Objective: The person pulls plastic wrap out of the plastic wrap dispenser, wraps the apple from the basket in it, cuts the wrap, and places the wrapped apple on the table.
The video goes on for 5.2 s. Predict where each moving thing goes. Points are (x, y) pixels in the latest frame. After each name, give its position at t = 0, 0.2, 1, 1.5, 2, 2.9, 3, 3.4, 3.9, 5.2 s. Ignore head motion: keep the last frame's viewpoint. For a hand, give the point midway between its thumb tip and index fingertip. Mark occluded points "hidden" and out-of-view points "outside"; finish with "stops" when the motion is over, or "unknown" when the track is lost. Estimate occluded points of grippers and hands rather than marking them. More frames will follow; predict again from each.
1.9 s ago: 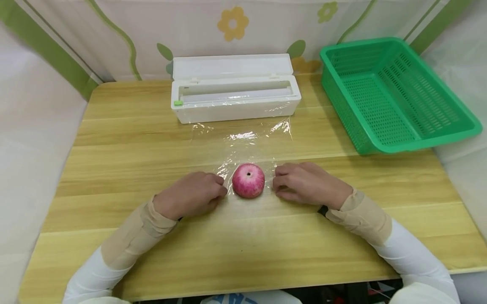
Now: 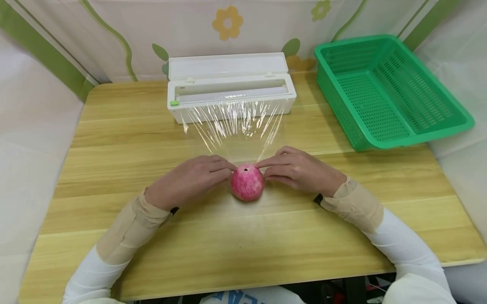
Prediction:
left hand: (228, 178) (229, 178) (233, 179) (232, 183) (228, 183) (230, 177) (230, 177) (235, 177) (231, 169) (234, 177)

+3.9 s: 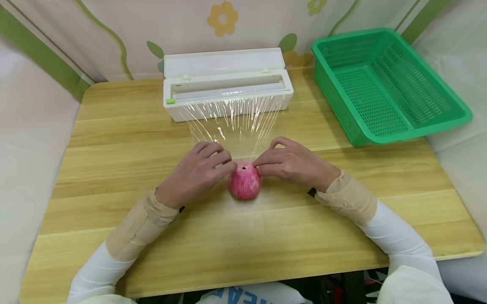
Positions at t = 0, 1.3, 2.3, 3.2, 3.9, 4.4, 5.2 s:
left hand: (228, 167) (231, 175) (227, 179) (223, 172) stops

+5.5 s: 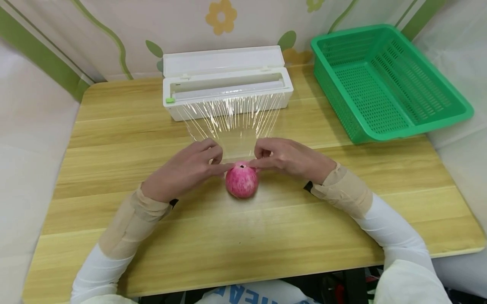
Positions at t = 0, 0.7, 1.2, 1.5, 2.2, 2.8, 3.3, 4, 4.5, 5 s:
pink-red apple: (242, 181) (243, 180) (243, 181) (243, 181) (243, 179) (245, 176) (244, 171) (243, 163) (242, 160) (240, 157)
clear plastic wrap sheet: (235, 133) (236, 133) (236, 133) (237, 133) (237, 133) (236, 131) (235, 129) (234, 126) stops
left hand: (224, 168) (229, 170) (228, 171) (227, 174) (231, 176) (233, 182) (236, 176) (237, 167) (234, 159) (229, 146)
right hand: (252, 170) (252, 169) (252, 172) (253, 172) (253, 171) (250, 177) (244, 174) (248, 157) (246, 154) (246, 145)

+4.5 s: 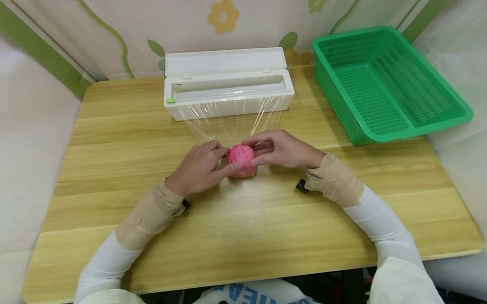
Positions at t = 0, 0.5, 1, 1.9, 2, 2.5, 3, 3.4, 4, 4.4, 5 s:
pink-red apple: (242, 160) (240, 157) (238, 153) (236, 145) (234, 144) (236, 138) (235, 133) (235, 129) (234, 124) (234, 123) (236, 120)
clear plastic wrap sheet: (234, 125) (233, 124) (233, 122) (233, 118) (233, 118) (233, 116) stops
left hand: (235, 159) (229, 146) (226, 143) (232, 150) (230, 148) (231, 144) (235, 136) (236, 132) (233, 127) (230, 126) (230, 124)
right hand: (246, 154) (246, 146) (243, 140) (241, 135) (239, 139) (239, 141) (238, 132) (238, 130) (237, 123) (240, 121) (238, 115)

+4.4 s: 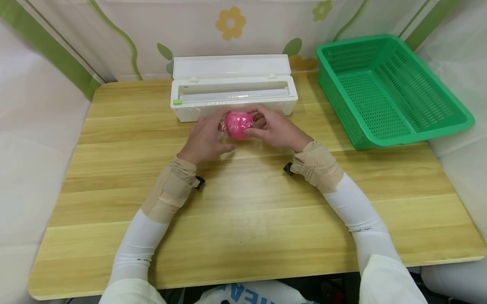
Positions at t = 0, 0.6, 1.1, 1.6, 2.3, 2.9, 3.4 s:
left hand: (235, 128) (235, 125) (228, 122) (228, 122) (224, 121) stops

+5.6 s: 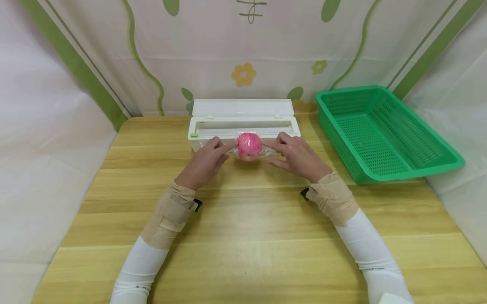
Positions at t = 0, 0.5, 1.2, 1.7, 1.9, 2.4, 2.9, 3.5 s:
pink-red apple: (249, 146) (249, 146) (248, 146) (249, 146) (248, 147) (249, 144) (248, 132) (248, 125)
clear plastic wrap sheet: (249, 145) (249, 145) (248, 145) (249, 145) (248, 146) (248, 143) (248, 132) (248, 125)
left hand: (233, 151) (231, 150) (231, 155) (230, 153) (231, 153) (232, 150) (230, 134) (229, 126)
right hand: (265, 153) (268, 152) (269, 151) (269, 152) (269, 151) (271, 149) (272, 133) (270, 124)

